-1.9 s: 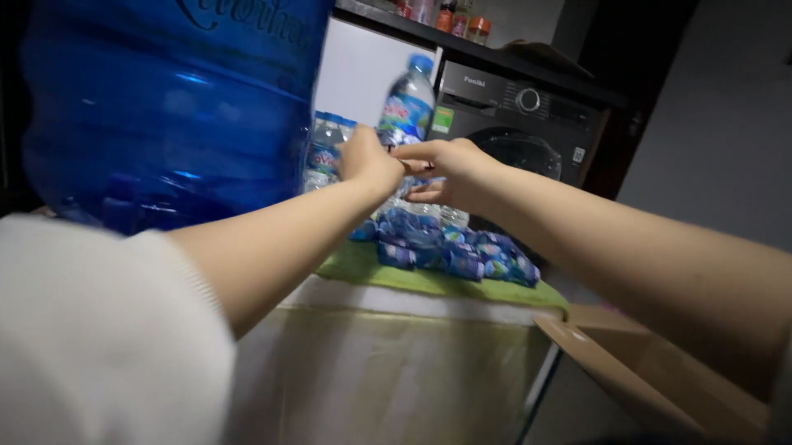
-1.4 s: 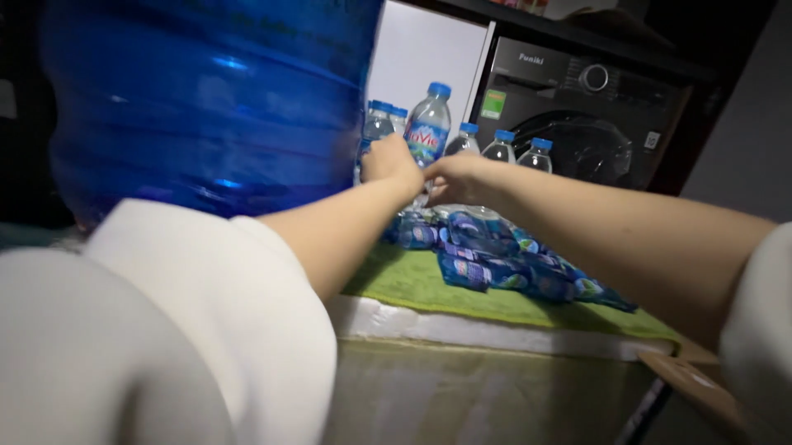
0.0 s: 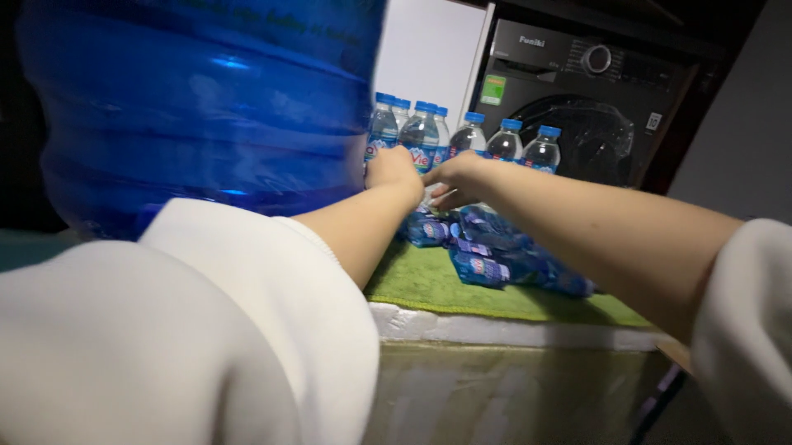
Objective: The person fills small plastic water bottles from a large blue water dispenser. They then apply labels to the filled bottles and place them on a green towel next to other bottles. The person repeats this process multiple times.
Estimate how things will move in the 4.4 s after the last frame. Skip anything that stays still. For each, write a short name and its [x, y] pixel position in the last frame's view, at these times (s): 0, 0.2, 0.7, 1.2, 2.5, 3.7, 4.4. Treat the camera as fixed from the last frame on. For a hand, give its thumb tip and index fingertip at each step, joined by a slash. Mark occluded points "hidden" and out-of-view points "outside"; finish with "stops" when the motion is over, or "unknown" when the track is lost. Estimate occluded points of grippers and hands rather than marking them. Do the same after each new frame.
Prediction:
labeled LaVie water bottle: [417, 152] [458, 184] stops
left hand: [405, 179]/[398, 170] [397, 172]/[395, 168] [518, 199]/[504, 193] [745, 399]/[717, 382] outside outside [483, 325]/[425, 355]
right hand: [422, 186]/[448, 178] [451, 183]/[467, 178] [600, 310]/[603, 312] outside outside outside outside/[436, 426]

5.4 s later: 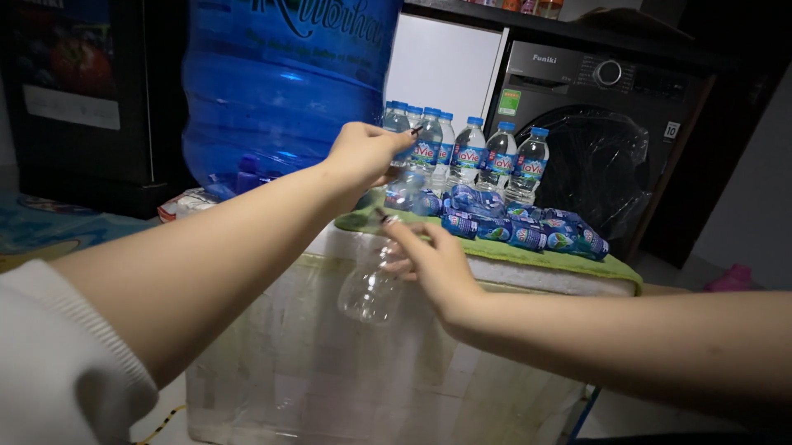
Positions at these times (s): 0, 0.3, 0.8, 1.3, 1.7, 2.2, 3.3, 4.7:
clear unlabeled plastic bottle: [387, 241] [407, 243] [396, 247] [380, 260] [315, 303] [273, 300] [276, 288] [276, 288]
blue dispenser tap: [247, 174] [247, 174] [247, 174] [247, 174] [247, 174] [247, 174] [264, 187] [267, 187]
left hand: [415, 136]/[405, 145] [396, 199]/[405, 183] [387, 212]/[392, 203] [330, 167]/[349, 152] [253, 137]/[271, 126] [263, 141]/[269, 139] [300, 163]/[293, 164] [298, 163]/[292, 168]
right hand: [385, 221]/[399, 229] [409, 207]/[413, 229] [394, 216]/[399, 237] [381, 230]/[385, 242] [320, 286]/[315, 283] [280, 280]/[287, 270] [264, 268]/[283, 271] [265, 267]/[286, 272]

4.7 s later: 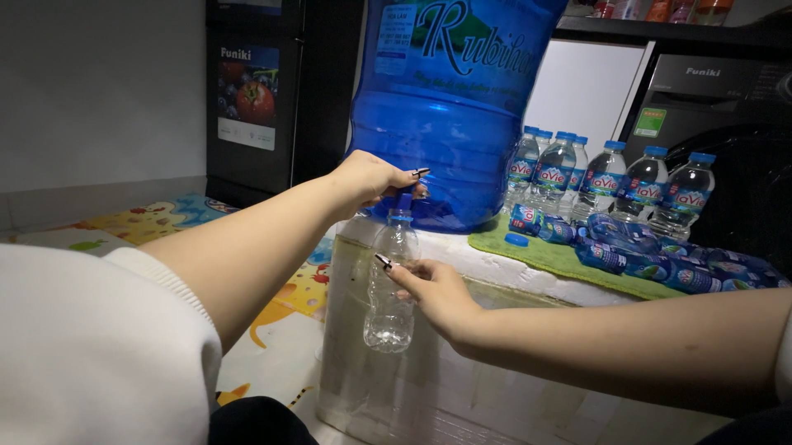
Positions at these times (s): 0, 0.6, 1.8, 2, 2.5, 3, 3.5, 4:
left hand: [420, 177]/[414, 182] [424, 179]/[410, 180] [418, 178]/[406, 180] stops

